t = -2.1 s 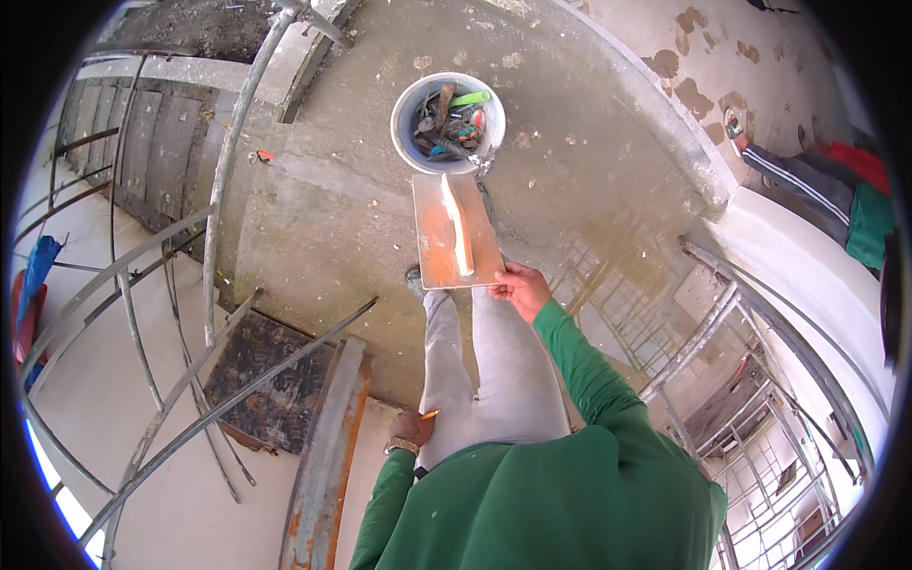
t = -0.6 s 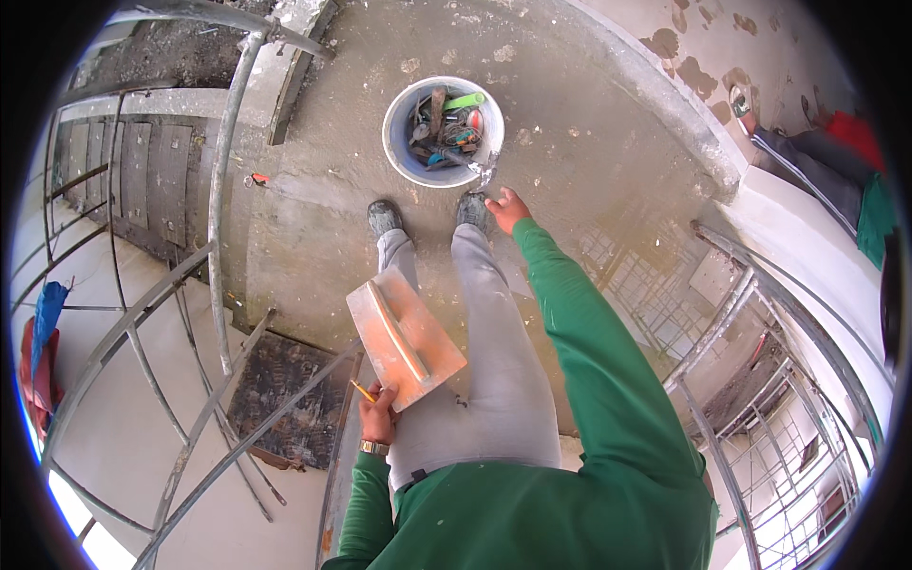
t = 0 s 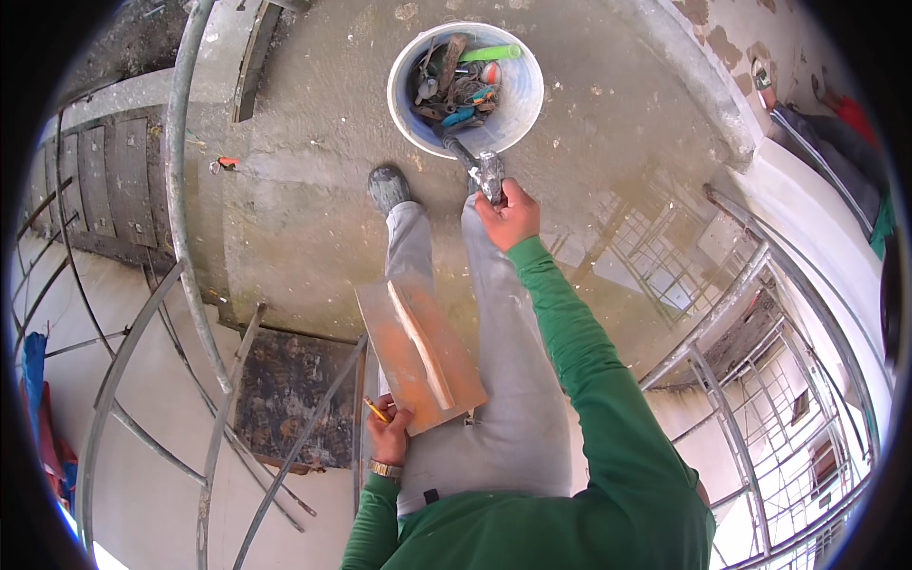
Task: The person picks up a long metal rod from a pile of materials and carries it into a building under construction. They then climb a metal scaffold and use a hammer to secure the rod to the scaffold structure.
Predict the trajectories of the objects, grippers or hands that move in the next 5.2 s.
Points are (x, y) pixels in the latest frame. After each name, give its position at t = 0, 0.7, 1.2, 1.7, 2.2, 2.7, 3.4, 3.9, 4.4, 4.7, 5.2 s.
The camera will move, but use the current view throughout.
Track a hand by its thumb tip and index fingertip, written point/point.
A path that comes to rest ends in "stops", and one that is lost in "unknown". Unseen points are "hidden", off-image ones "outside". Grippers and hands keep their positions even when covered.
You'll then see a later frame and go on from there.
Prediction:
rusty rectangular trowel with wooden handle: (420, 352) (378, 342) (423, 339) (440, 333) (435, 339) (431, 338) (427, 339) (423, 336) (422, 338) (421, 338) (433, 314)
yellow pencil: (376, 410) (353, 392) (391, 387) (404, 388) (401, 391) (400, 392) (397, 394) (393, 389) (392, 390) (391, 390) (394, 368)
claw hammer with black handle: (475, 164) (464, 181) (491, 175) (521, 117) (509, 140) (509, 151) (525, 111) (529, 109) (525, 125) (523, 120) (497, 98)
left hand: (409, 407)/(403, 397) (380, 391)/(374, 384) (417, 387)/(410, 380) (429, 385)/(424, 378) (427, 390)/(421, 383) (425, 389)/(418, 382) (423, 393)/(417, 385) (418, 388)/(412, 381) (417, 387)/(410, 382) (416, 387)/(410, 383) (424, 362)/(421, 357)
right hand: (480, 198)/(500, 199) (474, 233)/(496, 212) (501, 220)/(514, 207) (525, 142)/(530, 141) (531, 147)/(526, 155) (518, 168)/(529, 163) (549, 113)/(542, 113) (557, 131)/(550, 126) (549, 144)/(545, 142) (542, 132)/(539, 132) (535, 151)/(538, 146)

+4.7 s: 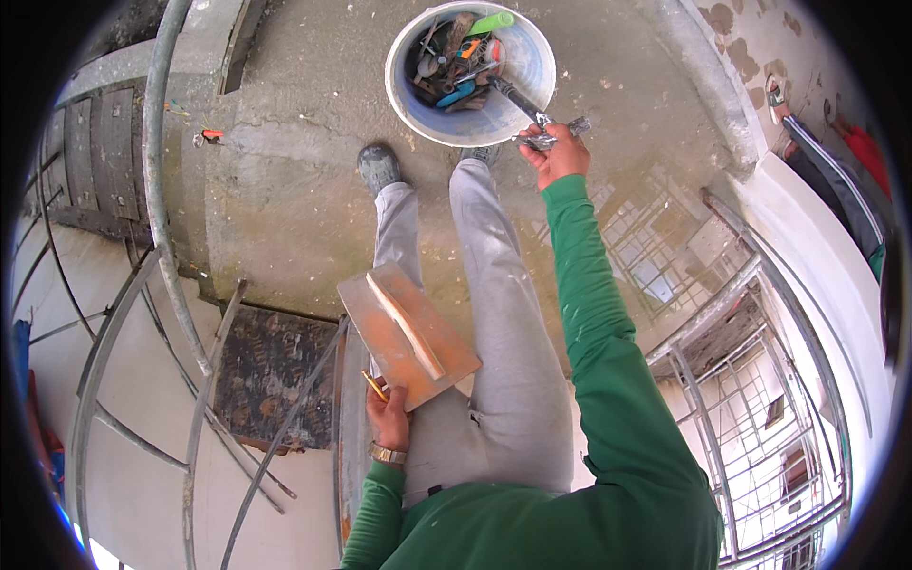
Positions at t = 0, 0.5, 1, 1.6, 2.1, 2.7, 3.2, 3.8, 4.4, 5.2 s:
rusty rectangular trowel with wooden handle: (408, 335) (420, 312) (464, 239) (476, 105) stops
yellow pencil: (375, 386) (379, 366) (434, 328) (406, 340) (342, 456) (315, 569) outside hidden outside hidden
claw hammer with black handle: (530, 111) (506, 82) stops
long galvanized metal rod: (278, 435) (278, 435) (278, 435) (278, 435) (278, 435) (278, 435) hidden hidden (125, 477) (150, 461)
left hand: (400, 384)/(394, 379) (410, 361)/(407, 354) (457, 328)/(446, 306) (419, 363)/(425, 342) (361, 471)/(365, 451) (326, 568)/(296, 550) outside outside/(189, 569) (235, 531)/(219, 514) (273, 492)/(265, 477)
right hand: (549, 125)/(545, 124) (539, 143)/(541, 137) (477, 243)/(477, 223) (525, 207)/(528, 186) (473, 347)/(468, 325) outside outside unknown

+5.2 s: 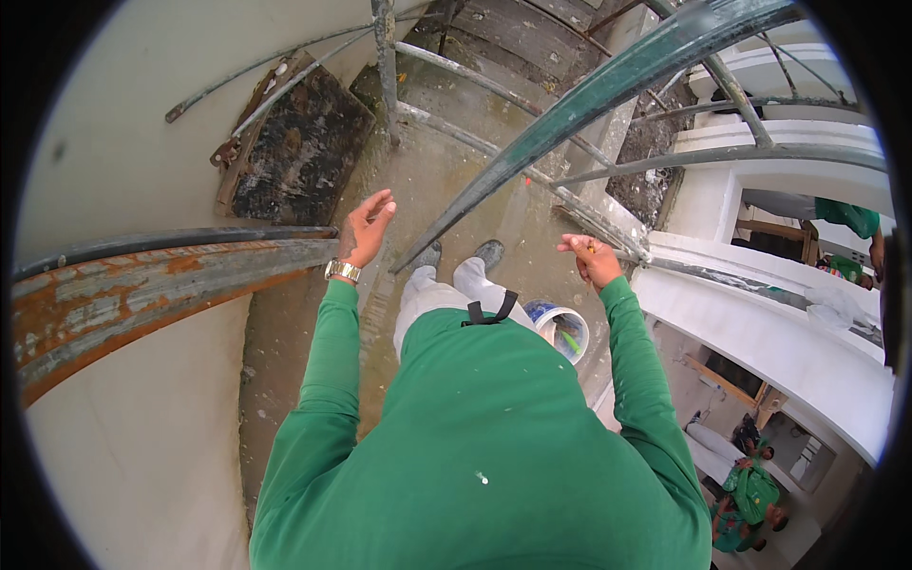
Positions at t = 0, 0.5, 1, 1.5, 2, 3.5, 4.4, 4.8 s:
rusty rectangular trowel with wooden handle: (547, 332) (547, 332) (547, 332) (547, 332) (547, 332) (547, 332) (534, 342) (516, 343)
yellow pencil: hidden hidden hidden hidden hidden (552, 466) (509, 368) (494, 360)
long galvanized metal rod: (549, 131) (488, 103) (444, 104) (422, 245) stops
left hand: (398, 207)/(390, 188) (471, 205)/(459, 193) (405, 221)/(391, 196) (499, 319)/(484, 309) (481, 341)/(470, 326) (538, 466)/(543, 454) (501, 392)/(503, 363) (500, 374)/(488, 359)
right hand: (574, 239)/(565, 240) (556, 341)/(553, 347) (444, 412)/(442, 410) (469, 433)/(461, 431) (487, 452)/(481, 450) (552, 468)/(548, 459) (534, 373)/(540, 370) (536, 355)/(545, 355)

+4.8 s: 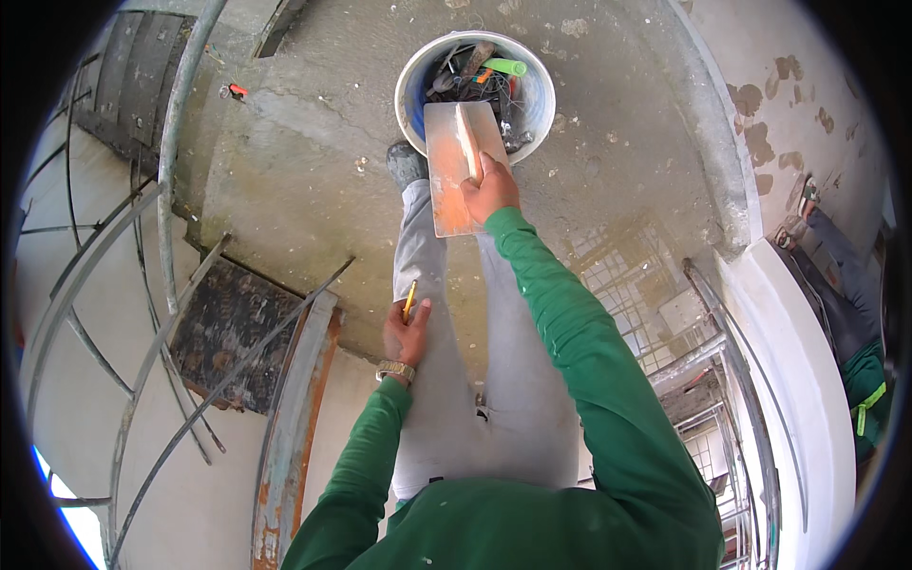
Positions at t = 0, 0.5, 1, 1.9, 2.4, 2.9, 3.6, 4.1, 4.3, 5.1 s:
rusty rectangular trowel with wooden handle: (466, 165) (404, 280) (397, 273) (390, 275) (390, 270) (383, 271) (385, 265) (397, 266) (395, 261) (412, 247)
yellow pencil: (409, 298) (381, 358) (370, 343) (366, 349) (371, 352) (364, 351) (366, 340) (363, 330) (365, 331) (364, 308)
claw hammer with black handle: (510, 120) (510, 120) (510, 120) (510, 120) (510, 120) (510, 120) (510, 120) (472, 121) (470, 133) (460, 147)
left hand: (432, 305)/(410, 297) (402, 330)/(398, 330) (391, 324)/(396, 332) (387, 324)/(395, 335) (391, 328)/(391, 326) (384, 326)/(387, 334) (385, 318)/(386, 327) (382, 310)/(384, 320) (385, 315)/(384, 312) (386, 295)/(382, 294)
right hand: (468, 179)/(488, 149) (416, 280)/(429, 270) (441, 172)/(444, 171) (454, 149)/(461, 148) (437, 111)/(454, 101) (465, 114)/(476, 104) (468, 138)/(475, 125) (475, 120)/(493, 111) (469, 136)/(490, 125) (452, 166)/(471, 143)

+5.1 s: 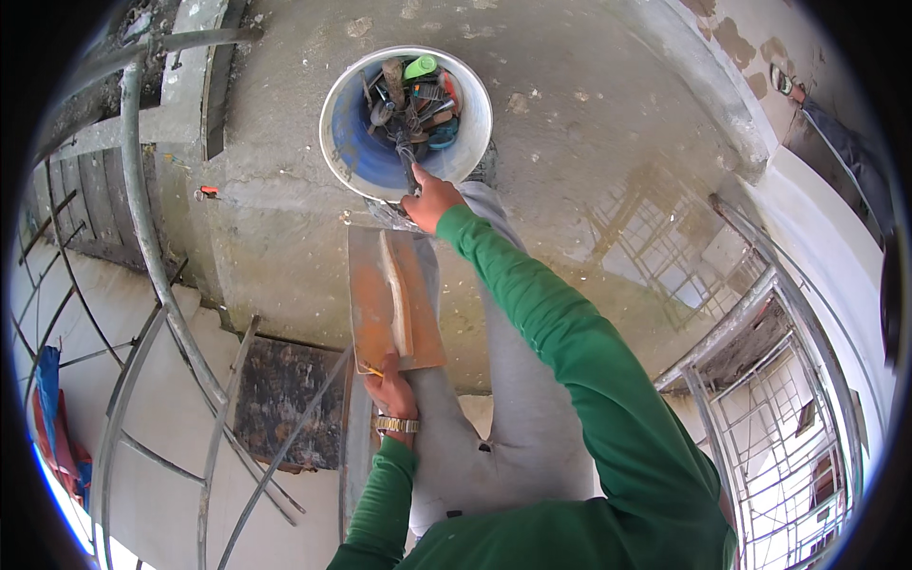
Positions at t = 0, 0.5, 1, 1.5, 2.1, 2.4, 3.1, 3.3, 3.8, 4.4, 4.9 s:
rusty rectangular trowel with wooden handle: (395, 298) (368, 289) (369, 283) (385, 183) stops
yellow pencil: (370, 369) (371, 376) (377, 372) (357, 305) (425, 433) (451, 430) (360, 510) (342, 532) (278, 524) (215, 510) (223, 524)
claw hammer with black handle: (408, 178) (427, 130) (434, 146) stops
long galvanized metal rod: (278, 453) (278, 453) (278, 453) (278, 453) (278, 453) (278, 453) (278, 453) (278, 453) (278, 453) (137, 436) (144, 409)
left hand: (387, 351)/(385, 350) (387, 349)/(395, 350) (388, 348)/(399, 356) (357, 311)/(367, 301) (426, 438)/(436, 431) (458, 437)/(464, 431) (372, 516)/(371, 505) (357, 540)/(352, 530) (263, 552)/(257, 542) (202, 558)/(190, 541) (225, 522)/(218, 507)
right hand: (409, 200)/(423, 166) (435, 142)/(444, 117) (565, 265)/(571, 261) (621, 329)/(622, 323) (566, 325)/(566, 313) (628, 313)/(626, 307) (366, 500)/(369, 487) (343, 536)/(341, 524) (282, 527)/(287, 519) (224, 517)/(217, 504) (226, 527)/(221, 516)

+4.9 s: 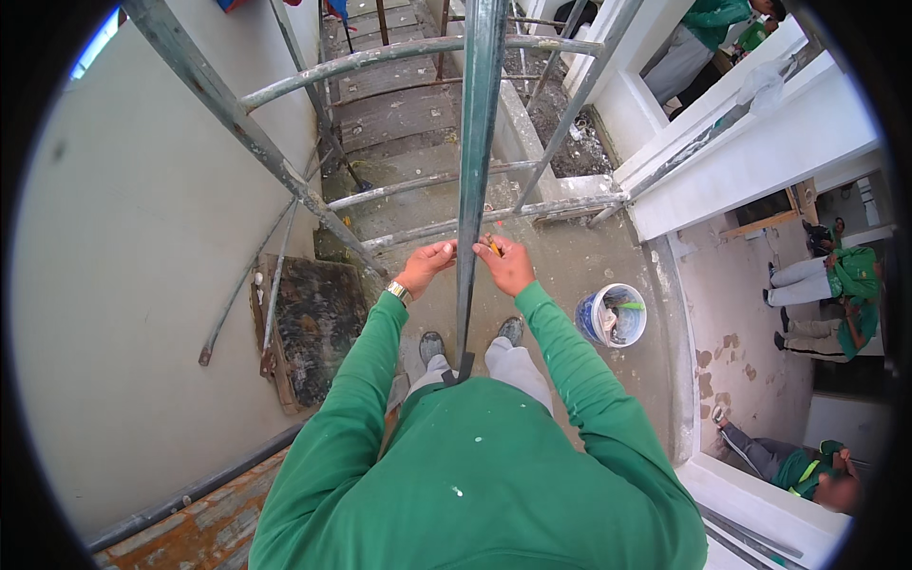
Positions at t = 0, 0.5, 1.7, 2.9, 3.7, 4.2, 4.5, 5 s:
yellow pencil: (492, 247) (492, 244) (469, 273) (593, 401) (632, 361) (653, 336) (639, 356) (581, 389)
claw hammer with black handle: (620, 330) (620, 330) (620, 330) (620, 330) (620, 330) (643, 324) (636, 333) (539, 392)
long galvanized metal rod: (475, 171) (471, 181) (399, 158) (328, 302) stops
left hand: (448, 242)/(462, 239) (455, 251)/(472, 248) (454, 226)/(451, 226) (424, 372)/(413, 378) (466, 415)/(460, 434) (478, 413)/(467, 422) (494, 419)/(472, 416) (551, 400)/(544, 384)
right hand: (478, 248)/(480, 245) (478, 249)/(479, 252) (459, 276)/(455, 281) (590, 399)/(590, 407) (617, 341)/(615, 340) (647, 337)/(643, 336) (634, 356)/(627, 351) (569, 398)/(560, 397)

